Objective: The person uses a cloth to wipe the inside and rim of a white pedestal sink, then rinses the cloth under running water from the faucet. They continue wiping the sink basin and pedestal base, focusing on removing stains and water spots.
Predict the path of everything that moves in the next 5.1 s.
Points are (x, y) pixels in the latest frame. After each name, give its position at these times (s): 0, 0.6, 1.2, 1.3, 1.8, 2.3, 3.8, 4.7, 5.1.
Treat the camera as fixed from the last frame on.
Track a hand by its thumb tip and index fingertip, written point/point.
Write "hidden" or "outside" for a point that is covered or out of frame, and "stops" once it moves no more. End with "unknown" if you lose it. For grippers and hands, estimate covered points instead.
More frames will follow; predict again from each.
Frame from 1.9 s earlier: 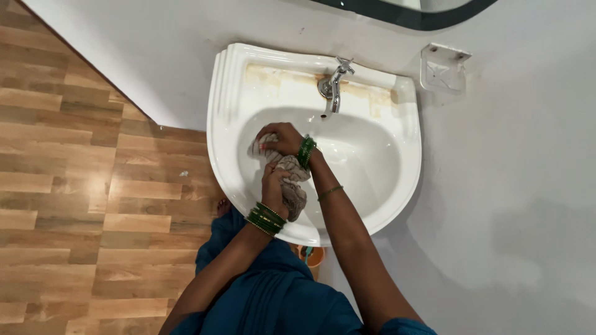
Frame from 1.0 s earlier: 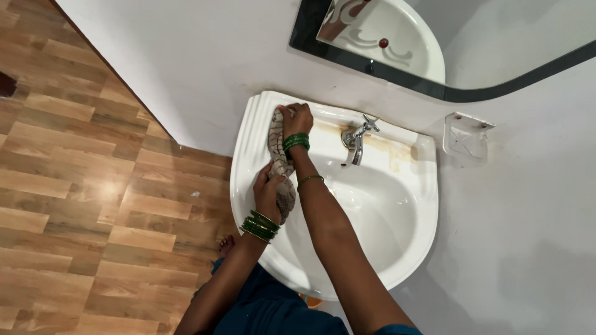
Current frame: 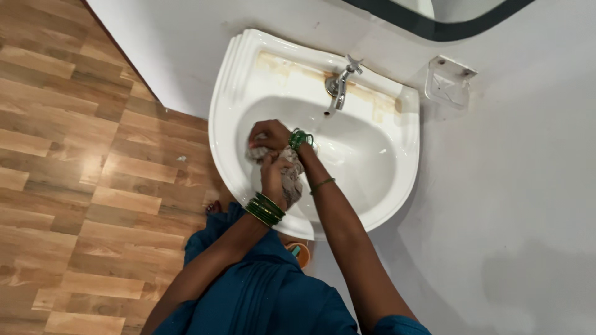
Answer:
grey checked cloth: (287, 166) (275, 158) (269, 151) (278, 160) (305, 162) (317, 156) (304, 140) (310, 138) (315, 142)
left hand: (286, 161)/(283, 151) (277, 153)/(270, 146) (282, 157)/(272, 149) (285, 157)/(276, 150) (305, 162)/(303, 163) (321, 139)/(325, 133) (303, 124)/(305, 128) (313, 130)/(315, 123) (321, 147)/(322, 137)
right hand: (251, 139)/(251, 136) (250, 129)/(241, 118) (261, 119)/(259, 108) (258, 135)/(252, 126) (313, 134)/(316, 119) (351, 101)/(360, 100) (321, 125)/(319, 120) (324, 123)/(320, 121) (327, 129)/(322, 128)

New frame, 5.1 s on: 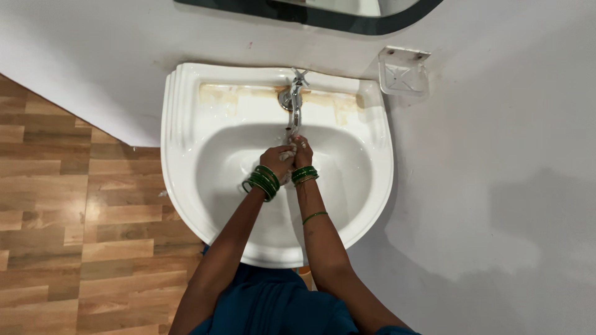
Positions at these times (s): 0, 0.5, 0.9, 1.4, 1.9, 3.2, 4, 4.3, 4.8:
grey checked cloth: (288, 154) (280, 153) (286, 155) (282, 164) (260, 116) (248, 99) (264, 118) (270, 124) (268, 126)
left hand: (294, 158)/(292, 147) (282, 152)/(282, 141) (289, 158)/(286, 147) (296, 149)/(288, 148) (271, 116)/(272, 104) (260, 102)/(262, 85) (273, 120)/(275, 108) (279, 126)/(279, 113) (276, 128)/(275, 116)
right hand: (298, 137)/(294, 136) (288, 137)/(289, 137) (299, 131)/(295, 136) (310, 132)/(298, 142) (301, 111)/(296, 106) (265, 126)/(257, 126) (298, 116)/(290, 110) (283, 143)/(276, 149) (294, 118)/(284, 111)

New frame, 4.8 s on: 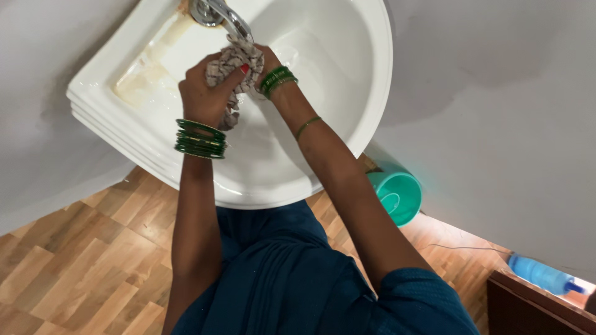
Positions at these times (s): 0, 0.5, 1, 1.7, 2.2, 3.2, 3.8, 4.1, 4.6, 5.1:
grey checked cloth: (237, 74) (245, 75) (249, 70) (251, 78) (253, 97) (244, 101) (252, 108) (251, 102) (249, 102) (258, 102)
left hand: (245, 69)/(231, 57) (253, 66)/(241, 59) (255, 64)/(245, 59) (252, 66)/(243, 62) (242, 75)/(242, 77) (232, 80)/(235, 84) (239, 78)/(243, 84) (237, 80)/(240, 84) (235, 78)/(241, 83) (245, 82)/(248, 85)
right hand: (249, 43)/(234, 46) (281, 70)/(280, 74) (264, 46)/(269, 59) (263, 35)/(258, 38) (253, 37)/(242, 45) (246, 44)/(247, 47) (209, 7)/outside outside outside (278, 24)/outside

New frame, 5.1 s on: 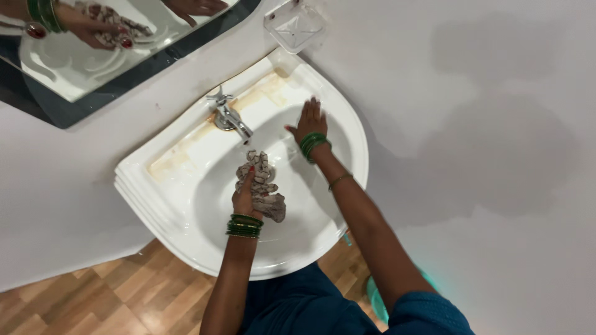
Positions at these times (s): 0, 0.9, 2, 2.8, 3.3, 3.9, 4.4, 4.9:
grey checked cloth: (262, 187) (311, 152) (333, 171) (318, 154) (318, 206) (345, 168) (329, 183) (269, 211)
left hand: (252, 171)/(254, 172) (310, 141)/(306, 136) (326, 162)/(327, 158) (321, 160)/(315, 149) (319, 172)/(311, 175) (338, 169)/(330, 158) (321, 183)/(315, 178) (267, 200)/(262, 197)
right hand: (285, 125)/(305, 104) (298, 115)/(291, 104) (353, 152)/(343, 139) (318, 128)/(314, 124) (325, 203)/(314, 198) (348, 136)/(347, 126) (340, 175)/(343, 169) (267, 207)/(262, 192)

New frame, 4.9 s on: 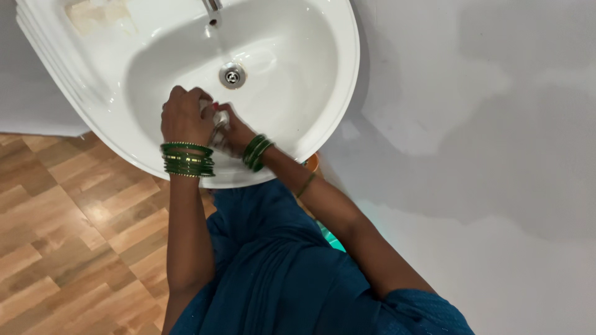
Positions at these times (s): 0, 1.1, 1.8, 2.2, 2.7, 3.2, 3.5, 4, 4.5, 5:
grey checked cloth: (218, 127) (205, 129) (301, 94) (255, 149) (304, 92) (268, 102) (257, 102) (205, 119) (198, 69) (142, 24)
left hand: (213, 107)/(207, 101) (193, 105)/(184, 94) (224, 97)/(225, 85) (257, 104)/(257, 94) (264, 115)/(256, 107) (226, 118)/(218, 112) (186, 107)/(181, 101) (159, 99)/(158, 89) (178, 107)/(175, 107) (156, 87)/(153, 93)
right hand: (220, 125)/(217, 107) (215, 104)/(197, 109) (296, 96)/(301, 82) (231, 161)/(242, 146) (300, 93)/(305, 83) (263, 100)/(261, 89) (252, 115)/(259, 91) (200, 127)/(192, 107) (192, 74)/(212, 58) (151, 46)/(137, 10)

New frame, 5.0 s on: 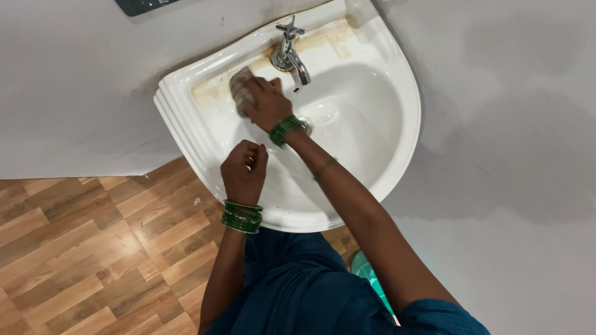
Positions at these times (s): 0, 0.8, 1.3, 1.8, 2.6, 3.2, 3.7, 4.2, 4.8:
grey checked cloth: (243, 91) (271, 137) (281, 187) (331, 137) (303, 192) (368, 183) (336, 205) (302, 228) (354, 203)
left hand: (264, 147)/(260, 152) (266, 146)/(261, 148) (273, 152)/(269, 153) (323, 170)/(318, 167) (297, 170)/(293, 168) (360, 168)/(355, 168) (340, 183)/(336, 177) (281, 210)/(271, 197) (343, 231)/(333, 201)
right hand: (247, 108)/(240, 81) (277, 146)/(269, 127) (294, 182)/(270, 177) (329, 137)/(323, 129) (308, 187)/(288, 193) (380, 190)/(362, 185) (314, 231)/(311, 218) (326, 214)/(300, 210) (369, 206)/(381, 186)

